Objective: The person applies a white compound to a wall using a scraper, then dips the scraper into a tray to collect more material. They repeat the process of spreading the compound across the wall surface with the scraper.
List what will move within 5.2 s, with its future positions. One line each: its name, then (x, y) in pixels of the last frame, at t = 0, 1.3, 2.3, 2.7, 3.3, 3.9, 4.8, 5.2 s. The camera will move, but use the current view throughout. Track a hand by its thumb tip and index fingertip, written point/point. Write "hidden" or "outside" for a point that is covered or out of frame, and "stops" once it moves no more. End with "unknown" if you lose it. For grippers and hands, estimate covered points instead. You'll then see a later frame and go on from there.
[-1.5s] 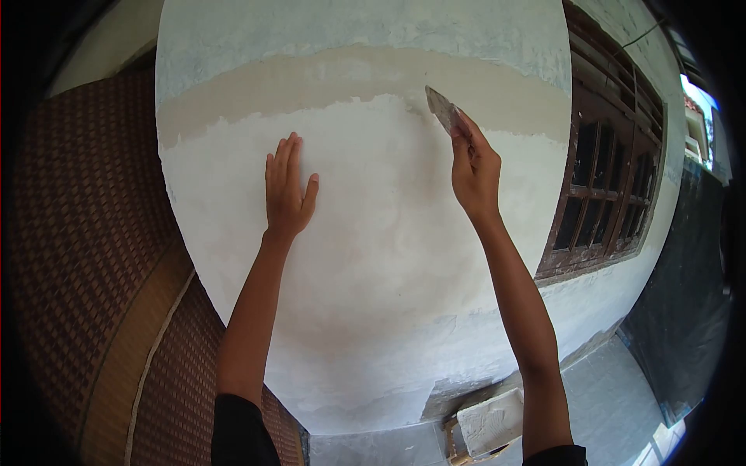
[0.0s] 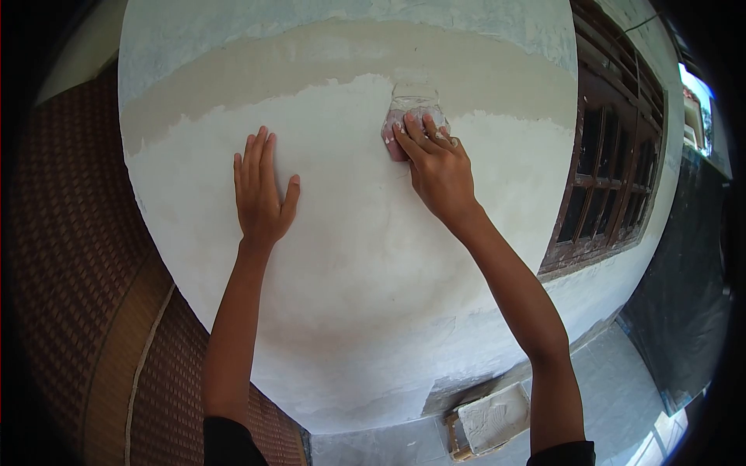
red plastic scraper: (413, 130) (433, 157) (414, 120) (421, 128) (403, 158) (377, 102) (375, 166) (402, 81)
right hand: (421, 149)/(401, 128) (444, 179)/(424, 161) (422, 138)/(407, 114) (429, 150)/(410, 125) (414, 178)/(394, 155) (385, 119)/(366, 95) (398, 185)/(376, 161) (407, 87)/(412, 88)

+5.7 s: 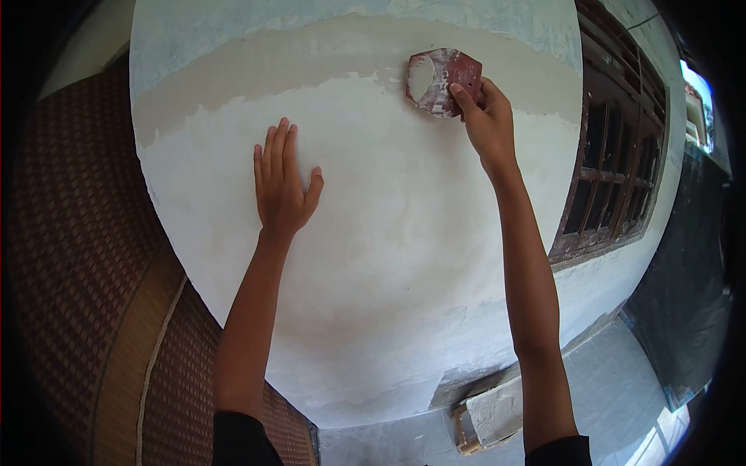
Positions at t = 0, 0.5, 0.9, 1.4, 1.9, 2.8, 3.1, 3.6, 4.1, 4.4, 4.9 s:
red plastic scraper: (444, 83) (448, 87) (458, 89) (490, 87) (481, 83) (472, 86) (439, 81) (445, 84) (454, 83) (448, 81) (455, 87)
right hand: (452, 85)/(456, 84) (460, 91)/(465, 86) (472, 93)/(478, 88) (500, 88)/(518, 65) (493, 86)/(511, 66) (483, 89)/(500, 71) (451, 80)/(469, 59) (455, 86)/(473, 64) (466, 83)/(483, 61) (463, 82)/(479, 57) (469, 88)/(484, 65)

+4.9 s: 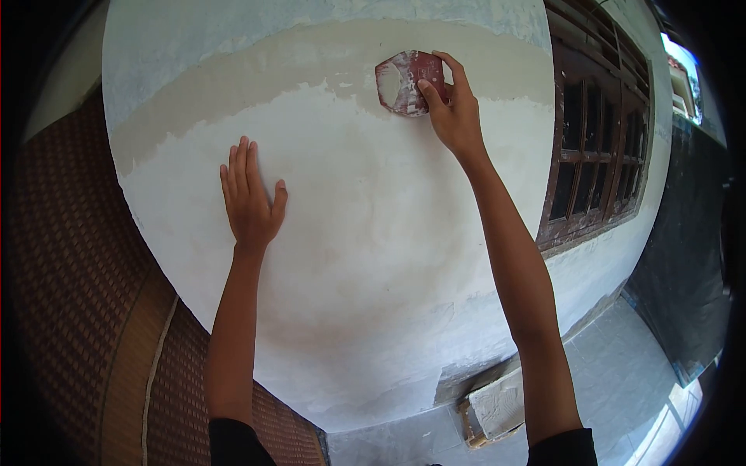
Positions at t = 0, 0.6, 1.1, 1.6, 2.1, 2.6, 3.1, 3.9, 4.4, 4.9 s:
red plastic scraper: (409, 83) (437, 85) (440, 79) (442, 83) (419, 82) (426, 81) (438, 83) (386, 79) (414, 81) (450, 81)
right hand: (423, 82)/(437, 56) (448, 85)/(464, 63) (452, 77)/(467, 58) (453, 80)/(468, 61) (429, 79)/(447, 55) (436, 83)/(452, 63) (448, 83)/(465, 61) (401, 76)/(414, 47) (428, 80)/(442, 55) (457, 80)/(471, 58)

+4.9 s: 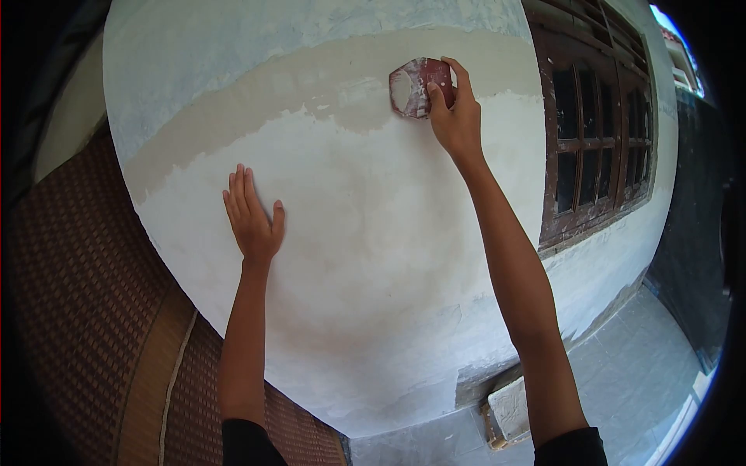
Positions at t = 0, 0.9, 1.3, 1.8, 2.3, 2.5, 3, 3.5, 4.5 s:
red plastic scraper: (421, 87) (393, 89) (398, 90) (414, 85) (385, 92) (393, 86) (394, 90) (390, 94) (527, 182)
right hand: (428, 86)/(440, 60) (408, 88)/(417, 59) (412, 89)/(420, 61) (424, 80)/(436, 55) (395, 88)/(406, 63) (402, 80)/(417, 56) (403, 86)/(415, 62) (397, 89)/(413, 65) (538, 187)/(543, 170)

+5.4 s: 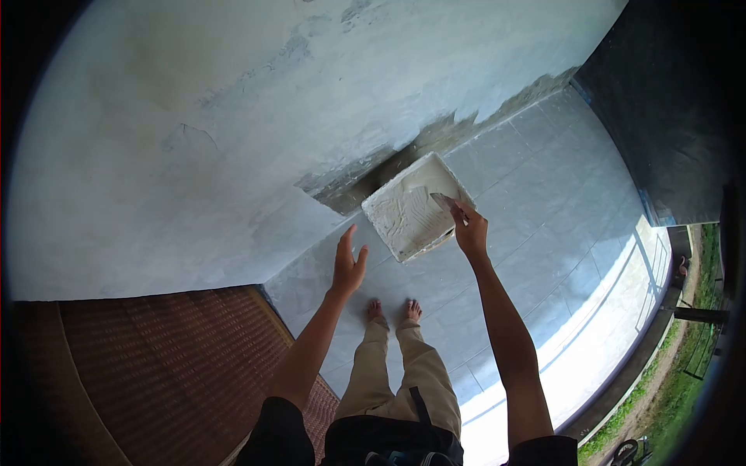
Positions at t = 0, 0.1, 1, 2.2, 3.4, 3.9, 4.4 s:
red plastic scraper: (446, 205) (444, 214) (431, 202) (426, 229) (440, 216) (392, 193) (110, 148)
left hand: (364, 246)/(353, 225) (370, 252)/(361, 233) (390, 246)/(377, 231) (389, 247)/(376, 231) (380, 251)/(370, 236) (296, 227)/(285, 208) (76, 241)/(61, 223)
right hand: (453, 210)/(453, 202) (445, 217)/(441, 208) (438, 202)/(433, 197) (432, 226)/(422, 225) (436, 213)/(431, 213) (400, 191)/(386, 175) (111, 136)/(114, 116)

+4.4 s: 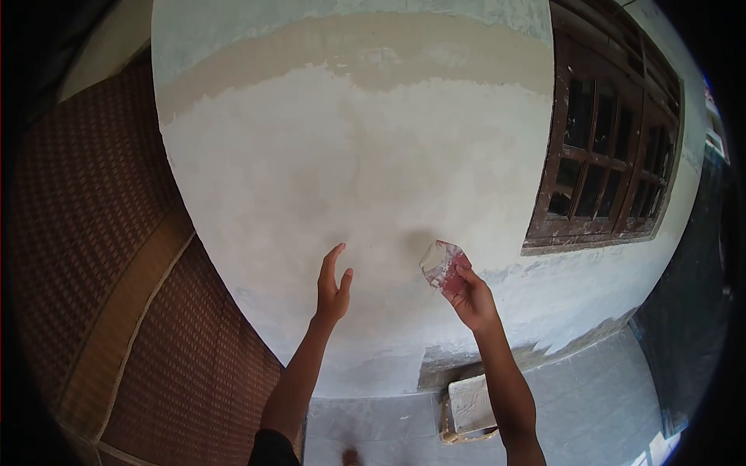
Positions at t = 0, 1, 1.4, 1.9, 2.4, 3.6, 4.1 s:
red plastic scraper: (444, 267) (327, 68) (325, 77) (331, 80) (335, 86) (368, 57) (344, 63)
left hand: (348, 269)/(343, 245) (267, 142)/(253, 115) (265, 143)/(252, 116) unknown
right hand: (459, 267)/(453, 255) (340, 84)/(324, 57) (330, 97)/(313, 76) (334, 100)/(315, 79) (338, 101)/(323, 86) (369, 49)/(376, 36) (339, 57)/(360, 31)

